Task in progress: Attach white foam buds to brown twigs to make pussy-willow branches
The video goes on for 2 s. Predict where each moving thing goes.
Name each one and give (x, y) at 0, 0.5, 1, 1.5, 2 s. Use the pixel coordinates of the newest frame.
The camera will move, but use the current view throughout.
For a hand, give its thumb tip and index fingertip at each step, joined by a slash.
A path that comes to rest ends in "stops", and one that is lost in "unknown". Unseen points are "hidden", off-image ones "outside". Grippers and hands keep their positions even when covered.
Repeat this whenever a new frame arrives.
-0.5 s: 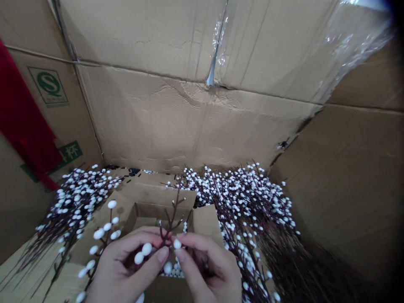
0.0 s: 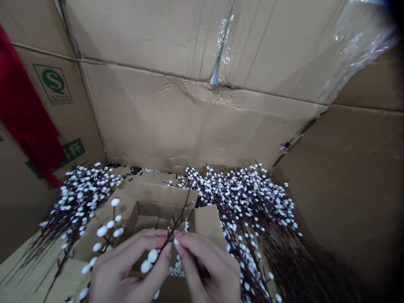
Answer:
left hand: (163, 247)/(167, 248) (164, 245)/(171, 250) (165, 244)/(172, 246) (168, 247)/(174, 252) (167, 236)/(165, 240)
right hand: (181, 247)/(167, 243) (181, 247)/(169, 248) (178, 247)/(167, 250) (176, 245)/(171, 244) (189, 233)/(190, 224)

